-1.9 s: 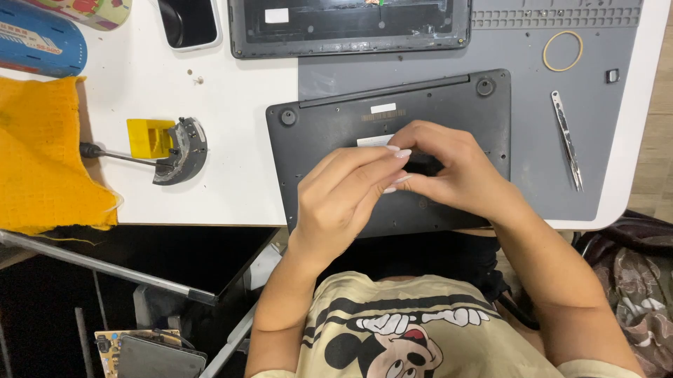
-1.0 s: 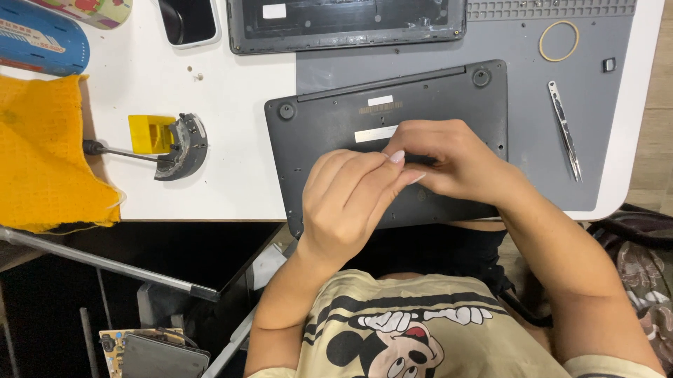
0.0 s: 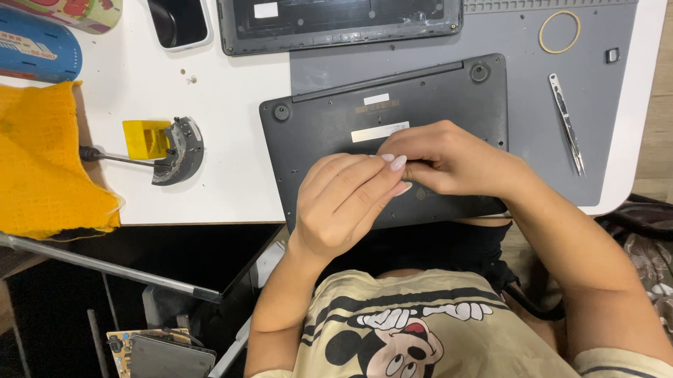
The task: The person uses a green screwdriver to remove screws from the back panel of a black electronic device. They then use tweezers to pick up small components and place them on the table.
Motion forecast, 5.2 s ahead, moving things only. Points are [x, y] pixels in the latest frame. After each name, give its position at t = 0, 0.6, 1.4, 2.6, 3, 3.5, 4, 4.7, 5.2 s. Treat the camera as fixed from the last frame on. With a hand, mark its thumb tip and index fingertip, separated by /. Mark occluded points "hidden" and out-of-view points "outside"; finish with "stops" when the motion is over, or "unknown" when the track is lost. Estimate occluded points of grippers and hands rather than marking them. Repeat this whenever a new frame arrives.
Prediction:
green screwdriver: hidden hidden hidden [412, 171] [420, 161] [408, 171] [403, 175] [389, 170] [427, 171]
left hand: [406, 179]/[405, 164] [401, 175]/[408, 163] [395, 180]/[403, 168] [297, 167]/[308, 152] [311, 183]/[316, 171] [310, 178]/[317, 171] [359, 194]/[367, 179] stops
right hand: [387, 171]/[376, 171] [393, 167]/[373, 171] [388, 173]/[393, 179] [399, 170]/[379, 176] [398, 169]/[408, 157] [387, 171]/[397, 163] [383, 174]/[395, 164] [377, 172]/[372, 180] [412, 170]/[426, 161]

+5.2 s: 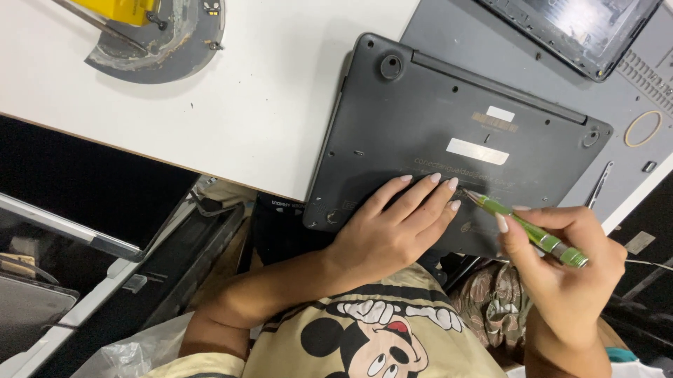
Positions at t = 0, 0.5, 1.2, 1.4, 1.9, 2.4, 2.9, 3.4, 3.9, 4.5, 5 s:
green screwdriver: [523, 228] [496, 210] [494, 206] [504, 209] [496, 206] [497, 207] [499, 212] [501, 219] [510, 226] [510, 213] [523, 228]
left hand: [443, 219]/[455, 204] [444, 218]/[458, 204] [438, 224]/[455, 207] [437, 222]/[452, 204] [436, 223]/[451, 208] [437, 220]/[450, 206] [464, 200]/[471, 188] [480, 202]/[489, 210] [491, 212]/[500, 211] [496, 218]/[503, 208] [474, 207]/[458, 213]
right hand: [504, 217]/[524, 216] [512, 242]/[505, 227] [501, 203]/[491, 231] [496, 217]/[498, 211] [499, 220]/[506, 201] [496, 215]/[523, 242] [512, 208]/[496, 204] [503, 228]/[542, 267] [497, 239]/[553, 240] [514, 222]/[559, 241] [528, 224]/[516, 216]

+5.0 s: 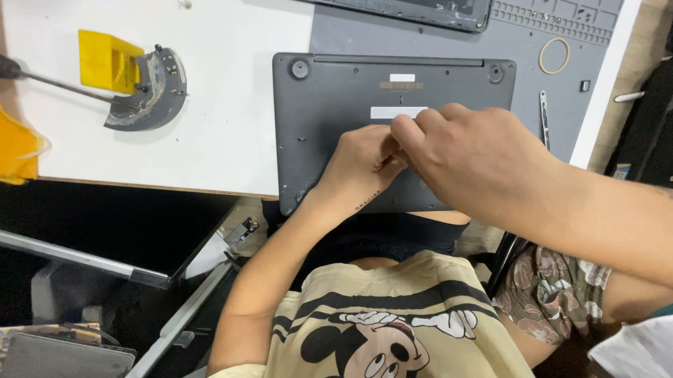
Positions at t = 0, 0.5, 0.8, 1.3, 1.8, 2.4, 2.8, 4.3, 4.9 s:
green screwdriver: [434, 149] [439, 152] [443, 155] [432, 158] [438, 147] [430, 161] hidden [436, 155] [433, 164]
left hand: [405, 153]/[390, 160] [399, 150]/[393, 160] [421, 147]/[423, 149] [422, 152]/[427, 142] [421, 148]/[418, 135] [413, 152]/[412, 147] [435, 161]/[443, 120] [431, 147]/[414, 150] [427, 152]/[414, 154]
right hand: [440, 147]/[426, 142] [409, 167]/[373, 121] [406, 148]/[410, 100] [436, 151]/[419, 143] [430, 151]/[441, 125] [434, 172]/[436, 131] [452, 162]/[439, 160] [433, 162]/[434, 145] [434, 175]/[435, 151]

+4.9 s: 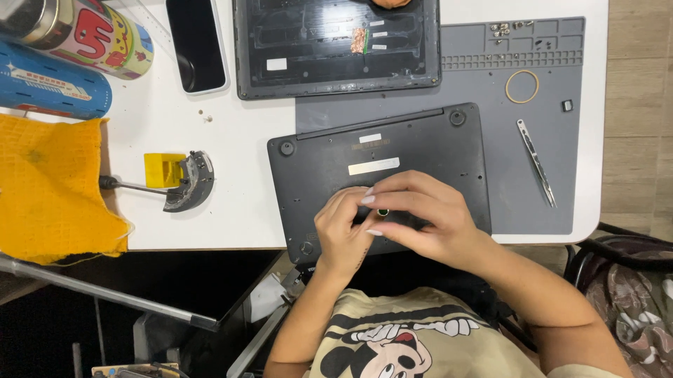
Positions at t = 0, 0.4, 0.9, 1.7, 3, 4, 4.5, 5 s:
green screwdriver: [383, 211] [382, 202] [385, 203] [383, 213] [426, 193] [405, 198] [392, 197] [403, 193]
left hand: [385, 199]/[376, 202] [380, 203]/[384, 193] [392, 200]/[377, 189] [396, 206]/[380, 191] [358, 208]/[355, 194] [350, 205]/[348, 200] stops
right hand: [374, 223]/[369, 204] [377, 208]/[360, 198] [378, 211]/[378, 197] [371, 216]/[363, 208] [409, 192]/[406, 184] [383, 200]/[393, 192] [378, 205]/[371, 200] [394, 188]/[401, 185]

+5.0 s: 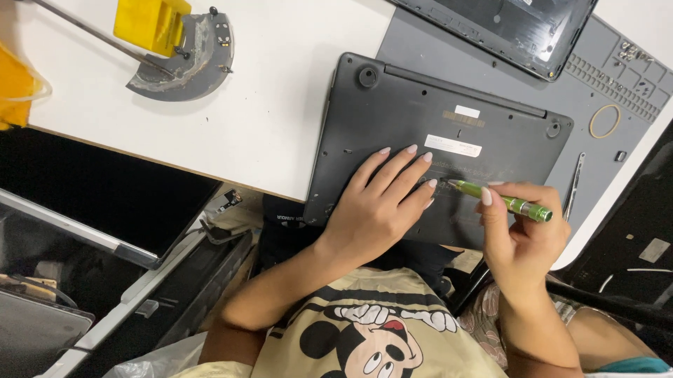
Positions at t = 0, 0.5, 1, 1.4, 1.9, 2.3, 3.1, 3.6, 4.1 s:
green screwdriver: [500, 201] [494, 204] [500, 202] [495, 208] [497, 201] [496, 216] [502, 213] [496, 209] [497, 201]
right hand: [490, 191]/[500, 190] [485, 214]/[497, 189] [478, 193]/[499, 189] [472, 205]/[485, 192] [471, 200]/[505, 190] [477, 216]/[476, 215] [481, 216]/[478, 203] [465, 204]/[492, 200] [469, 203]/[493, 195]

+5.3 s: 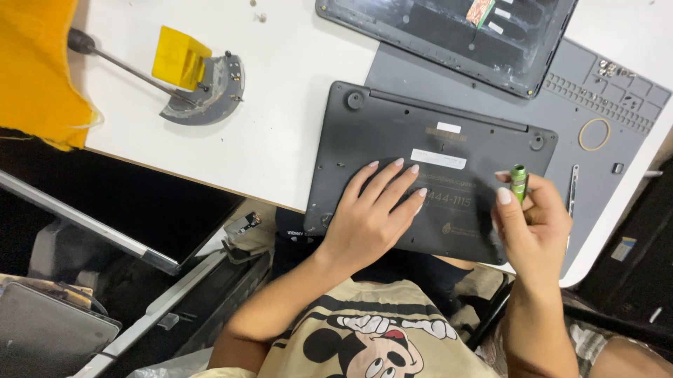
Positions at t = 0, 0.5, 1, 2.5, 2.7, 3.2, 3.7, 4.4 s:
green screwdriver: [517, 186] [501, 192] [482, 198] hidden hidden hidden [497, 215] [463, 205]
left hand: [416, 198]/[420, 195] [418, 205]/[426, 196] [423, 197]/[431, 186] [496, 223]/[515, 217] [507, 224]/[508, 218] [515, 225]/[524, 220] [513, 234]/[530, 226] [489, 217]/[489, 216]
right hand: [504, 189]/[503, 178] [509, 183]/[475, 190] [466, 194]/[469, 187] [478, 203]/[458, 209] [451, 207]/[449, 195] [455, 217]/[450, 186] [478, 205]/[458, 205] [438, 202]/[451, 189]

